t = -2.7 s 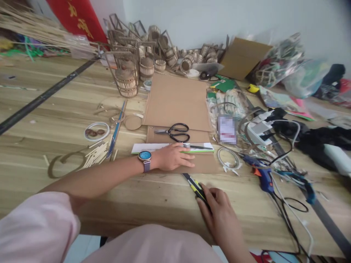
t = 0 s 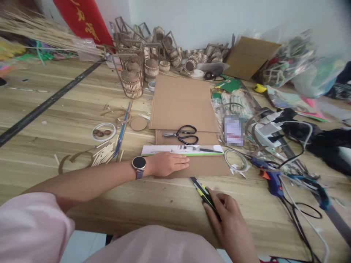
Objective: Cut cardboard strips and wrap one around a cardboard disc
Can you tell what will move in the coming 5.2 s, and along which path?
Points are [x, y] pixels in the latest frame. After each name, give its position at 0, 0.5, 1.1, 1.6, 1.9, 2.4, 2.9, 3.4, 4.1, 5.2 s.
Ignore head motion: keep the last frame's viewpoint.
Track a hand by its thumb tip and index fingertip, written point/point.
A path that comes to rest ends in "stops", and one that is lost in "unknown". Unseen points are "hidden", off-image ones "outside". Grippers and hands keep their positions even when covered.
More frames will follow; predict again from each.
yellow and black utility knife: [205, 196] [199, 193] [192, 193] [188, 194] [181, 193] [180, 190] [177, 192] [174, 192] [173, 191] [191, 204]
left hand: [177, 166]/[188, 167] [177, 166]/[188, 167] [176, 165]/[187, 166] [176, 165]/[187, 166] [176, 165]/[187, 166] [176, 165]/[187, 166] [176, 165]/[187, 166] [176, 165]/[188, 166] [176, 165]/[188, 167] [177, 177]/[179, 166]
right hand: [205, 202]/[205, 186] [200, 202]/[199, 186] [194, 201]/[193, 185] [190, 201]/[189, 186] [184, 199]/[182, 185] [184, 194]/[181, 182] [179, 196]/[176, 183] [178, 196]/[177, 183] [177, 195]/[174, 183] [201, 186]/[197, 173]

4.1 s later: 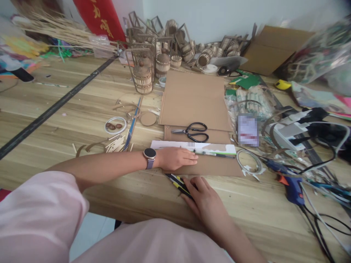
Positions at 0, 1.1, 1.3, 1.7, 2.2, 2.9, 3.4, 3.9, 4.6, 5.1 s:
yellow and black utility knife: [182, 186] [201, 200] stops
narrow cardboard strip: hidden [198, 174] [198, 174] [198, 174] [198, 174] [198, 173] [189, 177] stops
long white and green flat package: [194, 148] [192, 148] [190, 146] [189, 144] [185, 136] [182, 135] stops
smaller cardboard sheet: [199, 150] [199, 150] [196, 148] [194, 144] [190, 136] stops
black scissors: [192, 132] [192, 132] [192, 132] [190, 129] [187, 122] stops
black and clear pen: [214, 153] [214, 153] [214, 153] [209, 150] [204, 142] [201, 142] stops
left hand: [185, 162]/[197, 165] [184, 174]/[187, 164] [186, 165]/[188, 160] [181, 157]/[185, 153] [173, 146]/[179, 140] [177, 175]/[176, 173] [162, 166]/[163, 170] [166, 173]/[163, 178] [167, 170]/[165, 173] [170, 171]/[170, 172]
right hand: [184, 192]/[182, 180] [210, 186]/[206, 171] [214, 171]/[216, 154] [222, 161]/[208, 150] [216, 157]/[204, 145] [198, 198]/[197, 188] [207, 182]/[204, 175] [207, 182]/[204, 188] [204, 182]/[208, 186] [205, 179]/[215, 179]

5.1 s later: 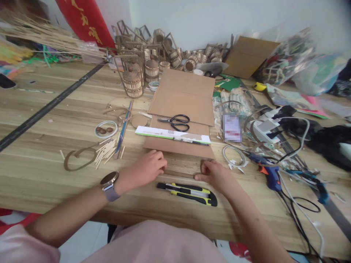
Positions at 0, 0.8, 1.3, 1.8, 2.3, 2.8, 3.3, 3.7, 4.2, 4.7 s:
yellow and black utility knife: [188, 193] [188, 193] [193, 197] [249, 195] [259, 201] [245, 190] [239, 190] [241, 189] [238, 188] [236, 189]
narrow cardboard strip: [177, 175] [187, 175] [181, 173] [182, 171] [184, 171] [182, 171] [183, 170] stops
left hand: [162, 170]/[162, 171] [172, 191]/[183, 173] [166, 187]/[177, 172] [185, 195]/[192, 188] [190, 185]/[196, 185] [190, 199]/[201, 181] [190, 198]/[201, 180] [190, 197]/[201, 179] [190, 195]/[201, 178] [192, 192]/[201, 177]
right hand: [196, 175]/[205, 175] [229, 177]/[235, 181] [198, 205]/[194, 195] [238, 200]/[239, 193] [246, 195]/[244, 207] [237, 202]/[232, 187] [236, 200]/[229, 184] [238, 199]/[231, 183] [237, 199]/[228, 183] [233, 202]/[226, 184]

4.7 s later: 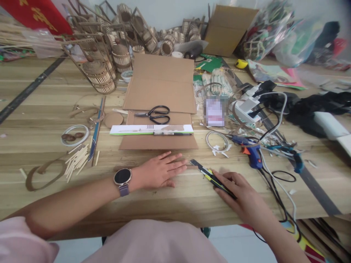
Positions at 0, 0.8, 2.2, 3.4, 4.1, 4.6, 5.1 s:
yellow and black utility knife: [214, 180] [213, 182] [210, 174] [210, 177] [213, 182] [228, 190] [234, 186]
narrow cardboard strip: [155, 168] [156, 169] [158, 172] [157, 172] [157, 173] [155, 182] [151, 183]
left hand: [177, 186]/[186, 168] [179, 187]/[185, 166] [179, 187]/[187, 168] [180, 186]/[186, 167] [179, 181]/[184, 164] [164, 183]/[172, 184] [161, 182]/[168, 186]
right hand: [218, 188]/[211, 171] [216, 191]/[211, 175] [214, 182]/[209, 167] [214, 185]/[209, 170] [216, 189]/[211, 173] [224, 192]/[222, 179] [232, 189]/[230, 180]

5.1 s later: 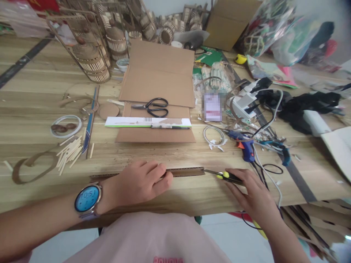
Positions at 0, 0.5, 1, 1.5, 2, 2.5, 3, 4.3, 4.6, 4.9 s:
yellow and black utility knife: [229, 178] [209, 173] [194, 165] [191, 163] [210, 160] [205, 166] [201, 168] [198, 174] stops
narrow cardboard strip: [149, 175] [143, 169] [145, 169] [145, 169] [144, 168] [143, 167] [142, 166] stops
left hand: [159, 174]/[166, 178] [151, 168]/[160, 169] [154, 169]/[161, 169] [154, 168]/[161, 167] unknown
right hand: [226, 180]/[225, 172] [214, 176]/[206, 167] [207, 161]/[196, 160] [205, 158]/[198, 160] [218, 155]/[214, 158] [207, 173]/[201, 161] [205, 173]/[197, 161] [204, 179]/[194, 166] stops

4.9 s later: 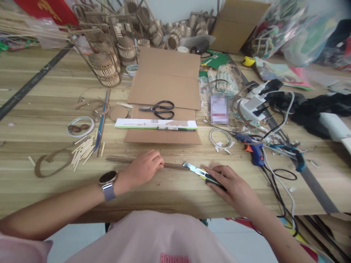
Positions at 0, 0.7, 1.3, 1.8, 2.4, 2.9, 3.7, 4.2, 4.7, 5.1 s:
yellow and black utility knife: [206, 176] [203, 172] [205, 176] [207, 175] [201, 176] [200, 175] [204, 173] [204, 172] [203, 173] [216, 165]
narrow cardboard strip: [149, 164] [150, 162] [154, 164] [154, 163] [155, 166] [156, 166] [159, 173] [159, 178] [159, 178] [157, 171]
left hand: [162, 163]/[159, 169] [163, 162]/[163, 167] [166, 168]/[166, 172] [170, 163]/[167, 169] [171, 161]/[171, 165] [168, 160]/[170, 162] [171, 163]/[173, 165] [170, 165]/[171, 168] [170, 166]/[173, 168] [168, 168]/[171, 169]
right hand: [210, 181]/[200, 166] [207, 178]/[198, 165] [210, 180]/[201, 167] [211, 181]/[202, 167] [203, 181]/[198, 166] [202, 180]/[198, 166] [204, 179]/[200, 164] [205, 178]/[201, 164] [203, 178]/[200, 164] [215, 172]/[214, 156]

